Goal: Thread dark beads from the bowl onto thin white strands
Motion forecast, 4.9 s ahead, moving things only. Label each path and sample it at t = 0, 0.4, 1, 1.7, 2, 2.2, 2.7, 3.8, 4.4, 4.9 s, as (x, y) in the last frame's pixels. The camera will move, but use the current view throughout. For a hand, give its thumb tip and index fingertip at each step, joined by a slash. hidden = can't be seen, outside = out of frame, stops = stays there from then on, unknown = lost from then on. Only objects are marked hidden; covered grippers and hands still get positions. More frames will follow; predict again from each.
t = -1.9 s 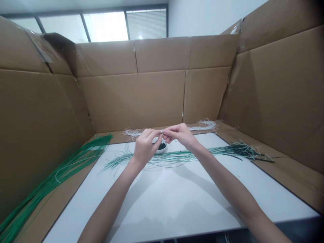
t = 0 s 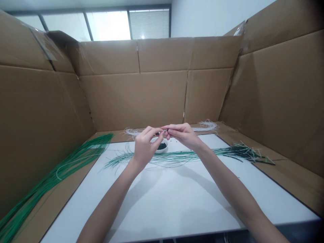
thin white beading strand: (163, 131) (163, 131) (163, 132) (164, 132) (164, 132) (164, 132) (163, 133) (157, 142) (155, 142) (158, 142)
small dark bead: (167, 130) (167, 130) (166, 132) (166, 131) (167, 130) (166, 130) (165, 131) (193, 225) stops
left hand: (163, 133)/(164, 133) (163, 133)/(164, 133) (162, 134)/(164, 134) (164, 135)/(165, 134) (163, 134)/(164, 134) (164, 134)/(165, 134) (163, 134)/(165, 134) (156, 142)/(159, 141) (154, 143)/(157, 142) (157, 144)/(160, 143)
right hand: (170, 132)/(162, 129) (170, 132)/(162, 129) (169, 132)/(160, 131) (168, 132)/(166, 131) (169, 131)/(167, 130) (169, 131)/(167, 130) (168, 132)/(166, 132) (162, 140)/(160, 142) outside/(203, 237) unknown

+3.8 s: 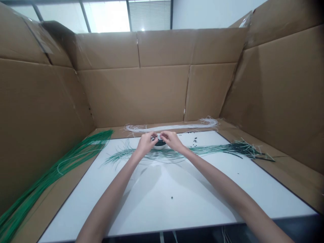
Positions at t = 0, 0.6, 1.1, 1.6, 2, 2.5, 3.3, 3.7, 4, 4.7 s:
thin white beading strand: (157, 138) (155, 137) (158, 138) (159, 138) (160, 135) (157, 122) (163, 120) stops
small dark bead: (172, 198) (172, 198) (172, 198) (167, 167) (164, 146) (160, 122) (166, 120) stops
left hand: (156, 138)/(158, 137) (154, 139)/(156, 138) (157, 140)/(160, 139) (159, 139)/(160, 139) (160, 136)/(162, 136) (157, 122)/(157, 123) (163, 122)/(164, 122) stops
right hand: (162, 136)/(160, 138) (216, 237)/(201, 229) unknown

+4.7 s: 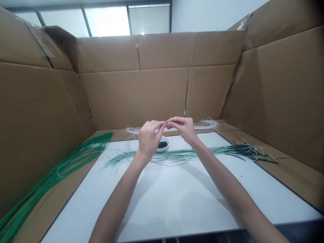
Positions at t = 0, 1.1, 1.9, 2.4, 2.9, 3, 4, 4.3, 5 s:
left hand: (165, 125)/(167, 124) (166, 126)/(168, 126) (167, 127)/(168, 124) (166, 127)/(168, 125) (161, 128)/(163, 127) (161, 127)/(163, 127) (166, 127)/(166, 130) (163, 126)/(165, 127) (165, 125)/(167, 127)

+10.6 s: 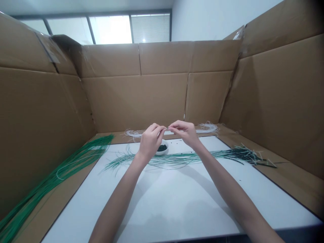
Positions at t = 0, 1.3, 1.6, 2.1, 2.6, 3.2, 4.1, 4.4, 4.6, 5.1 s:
thin white beading strand: (167, 128) (154, 132) (149, 144) (146, 140) (160, 129) (167, 129) (167, 130) stops
left hand: (165, 130)/(167, 130) (156, 133)/(156, 134) (157, 133)/(158, 135) (153, 133)/(153, 135) (160, 130)/(161, 132) (168, 130)/(170, 129) (166, 133)/(169, 133) (166, 134)/(168, 135) stops
right hand: (170, 129)/(168, 130) (160, 143)/(158, 143) (154, 148)/(155, 147) (160, 149)/(159, 149) (166, 131)/(164, 131) (172, 130)/(170, 127) (172, 131)/(168, 128) (172, 132)/(167, 132) stops

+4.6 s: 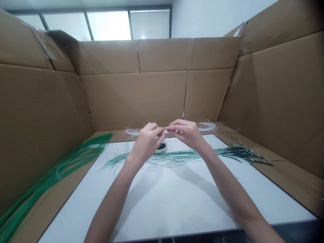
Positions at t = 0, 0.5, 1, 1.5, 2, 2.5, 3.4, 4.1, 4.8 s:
right hand: (169, 130)/(165, 131) (169, 131)/(165, 132) (169, 131)/(164, 132) (170, 130)/(165, 131) (171, 129)/(164, 130) (172, 128)/(168, 125) (173, 128)/(172, 125) stops

